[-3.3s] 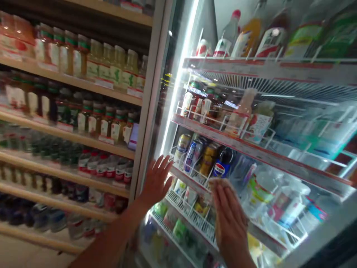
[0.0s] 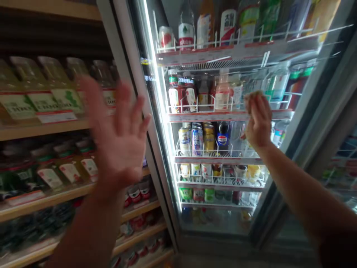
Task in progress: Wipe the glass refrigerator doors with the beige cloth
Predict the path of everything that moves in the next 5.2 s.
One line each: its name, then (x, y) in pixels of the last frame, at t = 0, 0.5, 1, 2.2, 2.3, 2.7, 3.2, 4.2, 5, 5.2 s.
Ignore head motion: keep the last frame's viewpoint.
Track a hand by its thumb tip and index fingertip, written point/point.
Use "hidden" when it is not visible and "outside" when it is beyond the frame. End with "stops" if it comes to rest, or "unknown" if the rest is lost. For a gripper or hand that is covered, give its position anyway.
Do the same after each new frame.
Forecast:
beige cloth: (253, 100) (226, 117) (203, 122) (209, 122) (234, 98) (237, 107) (197, 134) (217, 120) (223, 158) (181, 126)
right hand: (244, 122)/(242, 106) (235, 128)/(232, 116) (217, 127)/(207, 117) (219, 131)/(208, 123) (230, 121)/(225, 107) (234, 126)/(229, 114) (204, 148)/(203, 132) (254, 154)/(264, 142) stops

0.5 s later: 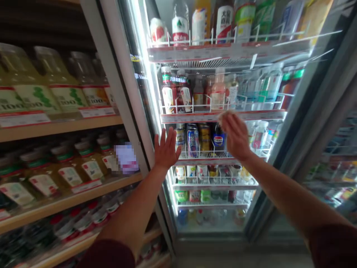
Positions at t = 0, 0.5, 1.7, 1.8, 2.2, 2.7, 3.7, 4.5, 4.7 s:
beige cloth: (225, 119) (201, 124) (207, 124) (234, 100) (237, 109) (195, 138) (215, 122) (222, 161) (178, 129)
left hand: (180, 146)/(175, 131) (181, 146)/(176, 131) (178, 146)/(177, 132) (178, 146)/(177, 132) (178, 145)/(175, 132) (200, 159)/(201, 143) (216, 142)/(226, 129) (211, 166)/(226, 159) (190, 146)/(191, 133)
right hand: (234, 130)/(232, 118) (216, 130)/(206, 120) (218, 133)/(207, 126) (229, 123)/(226, 109) (233, 129)/(229, 116) (202, 152)/(202, 136) (251, 155)/(261, 143) stops

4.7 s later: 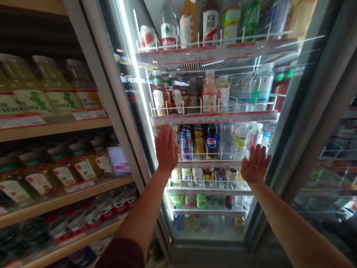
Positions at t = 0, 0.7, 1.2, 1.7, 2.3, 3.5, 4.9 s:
beige cloth: (165, 131) (169, 150) (175, 149) (181, 154) (173, 134) (191, 119) (180, 126)
left hand: (177, 148)/(177, 135) (170, 160)/(174, 151) (170, 157)/(179, 150) (173, 159)/(183, 152) (172, 150)/(181, 141) (186, 131)/(199, 119) (178, 141)/(186, 128)

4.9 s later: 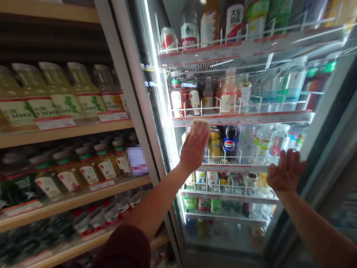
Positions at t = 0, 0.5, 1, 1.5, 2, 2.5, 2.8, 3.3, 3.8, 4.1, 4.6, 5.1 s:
beige cloth: (201, 127) (213, 136) (214, 139) (213, 136) (202, 142) (208, 155) (168, 112) (169, 122) (177, 107) (217, 105) (235, 116) (237, 104)
left hand: (198, 142)/(208, 129) (204, 148)/(216, 136) (204, 151)/(220, 141) (206, 150)/(218, 139) (199, 153)/(207, 141) (201, 162)/(212, 152) (184, 134)/(184, 117) (186, 143)/(184, 129) (199, 131)/(196, 112) (212, 127)/(227, 113) (221, 130)/(238, 124) (224, 125)/(241, 120)

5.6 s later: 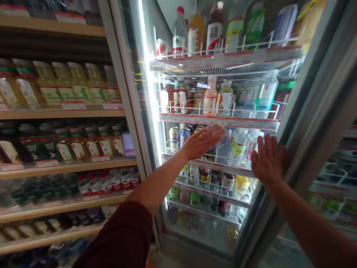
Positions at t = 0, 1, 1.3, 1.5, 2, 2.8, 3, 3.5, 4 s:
beige cloth: (218, 130) (195, 137) (205, 157) (209, 144) (214, 142) (238, 144) (203, 110) (199, 109) (223, 118)
left hand: (207, 144)/(220, 138) (199, 154)/(202, 142) (208, 167)/(212, 157) (208, 160)/(214, 150) (215, 159)/(224, 150) (227, 153)/(242, 145) (213, 132)/(218, 117) (211, 130)/(214, 114) (234, 142)/(229, 119)
right hand: (252, 151)/(260, 136) (252, 153)/(257, 137) (253, 153)/(257, 137) (252, 153)/(258, 138) (252, 153)/(257, 138) (253, 153)/(259, 139) (252, 153)/(259, 140) (252, 152)/(260, 139) (241, 151)/(252, 137)

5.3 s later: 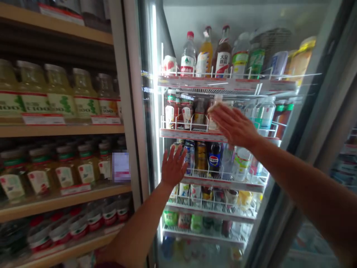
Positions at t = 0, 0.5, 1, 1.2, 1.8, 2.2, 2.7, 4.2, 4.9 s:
beige cloth: (216, 110) (223, 93) (234, 77) (211, 97) (213, 102) (213, 112) (234, 119) (243, 109) (219, 107)
right hand: (221, 124)/(214, 111) (221, 112)/(214, 97) (225, 100)/(223, 82) (215, 111)/(211, 95) (220, 117)/(210, 104) (221, 129)/(212, 116) (231, 140)/(228, 126) (231, 119)/(248, 93) (212, 92)/(227, 70)

